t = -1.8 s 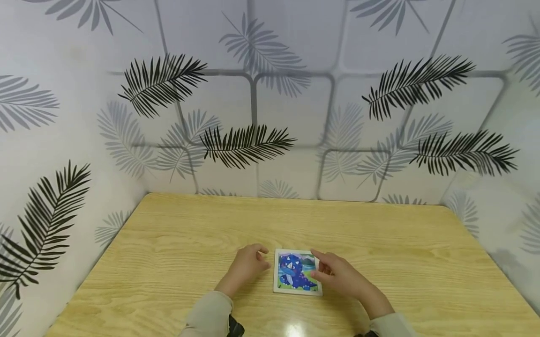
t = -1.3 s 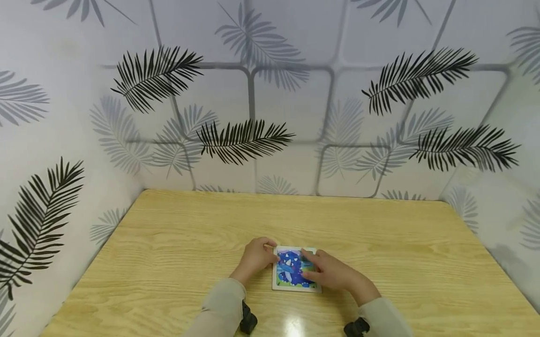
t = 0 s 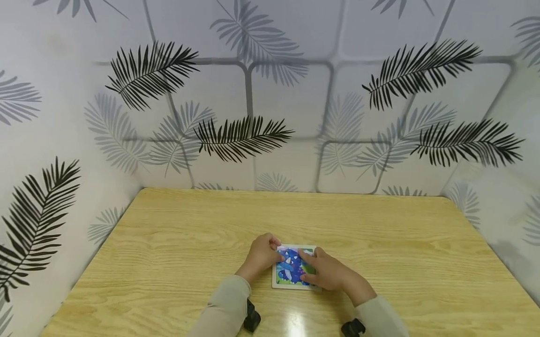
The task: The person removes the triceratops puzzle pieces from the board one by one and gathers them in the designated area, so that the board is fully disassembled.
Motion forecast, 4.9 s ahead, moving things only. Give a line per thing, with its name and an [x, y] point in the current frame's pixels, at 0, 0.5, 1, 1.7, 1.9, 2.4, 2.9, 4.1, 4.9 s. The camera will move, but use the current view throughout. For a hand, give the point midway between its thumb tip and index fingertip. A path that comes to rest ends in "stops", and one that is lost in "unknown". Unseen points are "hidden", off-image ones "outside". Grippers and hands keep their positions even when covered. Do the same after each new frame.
blue and lilac corner puzzle piece: [284, 254] [282, 251] [256, 246] [239, 247] stops
left hand: [282, 246] [279, 239] [255, 236] [239, 236] [238, 236] [246, 234] [267, 237] [288, 247] [289, 251]

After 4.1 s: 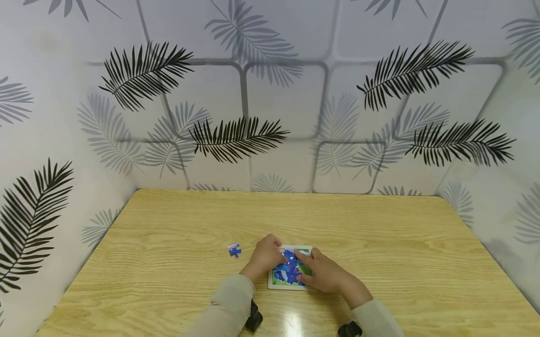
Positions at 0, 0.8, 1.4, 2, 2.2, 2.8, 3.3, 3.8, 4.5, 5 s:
blue dinosaur frill puzzle piece: [289, 256] [289, 256] [289, 255] [291, 252] [288, 249] [268, 242] [253, 243] [252, 246] stops
left hand: [284, 247] [285, 251] [285, 251] [286, 246] [283, 243] [264, 237] [251, 238] [251, 240] [258, 239] [286, 242]

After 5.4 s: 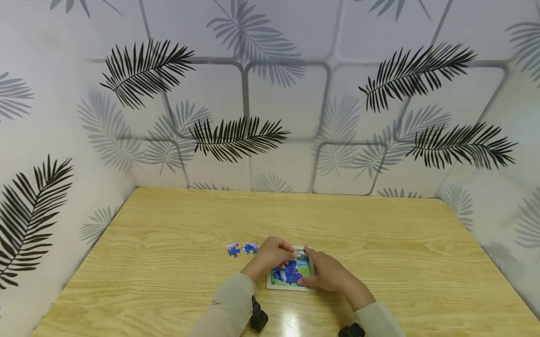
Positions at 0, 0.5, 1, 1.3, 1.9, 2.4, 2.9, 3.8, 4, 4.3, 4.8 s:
mountain and sky corner puzzle piece: [301, 256] [301, 256] [301, 256] [301, 256] [303, 254] [301, 253] [287, 244] [239, 264] [235, 266] [235, 268] [234, 270]
left hand: [295, 249] [296, 253] [297, 253] [298, 252] [299, 251] [296, 247] [283, 239] [239, 257] [236, 258] stops

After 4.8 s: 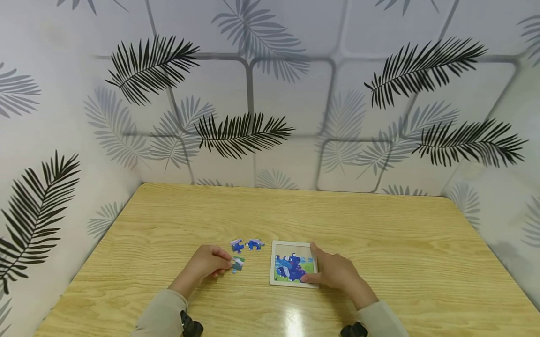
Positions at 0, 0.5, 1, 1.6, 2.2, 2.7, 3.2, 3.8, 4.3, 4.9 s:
left hand: [236, 256] [246, 252] [275, 252] [282, 254] [281, 256] [281, 255] [281, 255] [281, 255] [280, 252] [279, 248]

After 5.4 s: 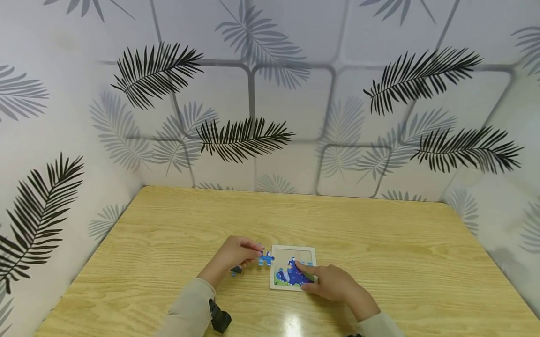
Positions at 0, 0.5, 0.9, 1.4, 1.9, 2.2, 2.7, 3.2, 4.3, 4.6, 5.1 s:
dark blue dinosaur body puzzle piece: [293, 267] [293, 267] [293, 267] [293, 267] [293, 267] [293, 267] [293, 267] [293, 267] [294, 264] [295, 264] [302, 259]
left hand: [264, 246] [258, 251] [256, 252] [267, 250] [280, 254] stops
right hand: [297, 267] [297, 267] [297, 267] [297, 267] [297, 267] [297, 267] [297, 266] [294, 261] [294, 259] [296, 256] [304, 247]

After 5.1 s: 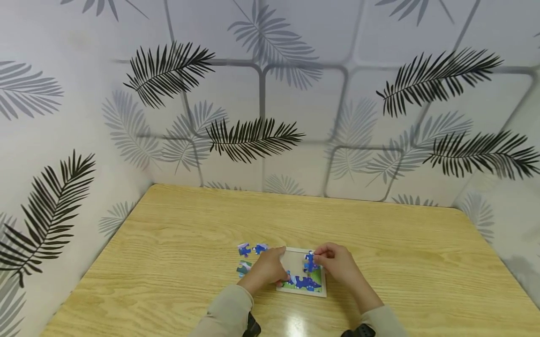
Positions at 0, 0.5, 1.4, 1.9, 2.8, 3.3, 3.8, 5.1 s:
dark blue dinosaur body puzzle piece: [310, 262] [326, 260] [334, 261] [334, 262] hidden hidden hidden hidden
right hand: [312, 250] [328, 247] [335, 247] [333, 247] [316, 263] [315, 262] [315, 262] [317, 258]

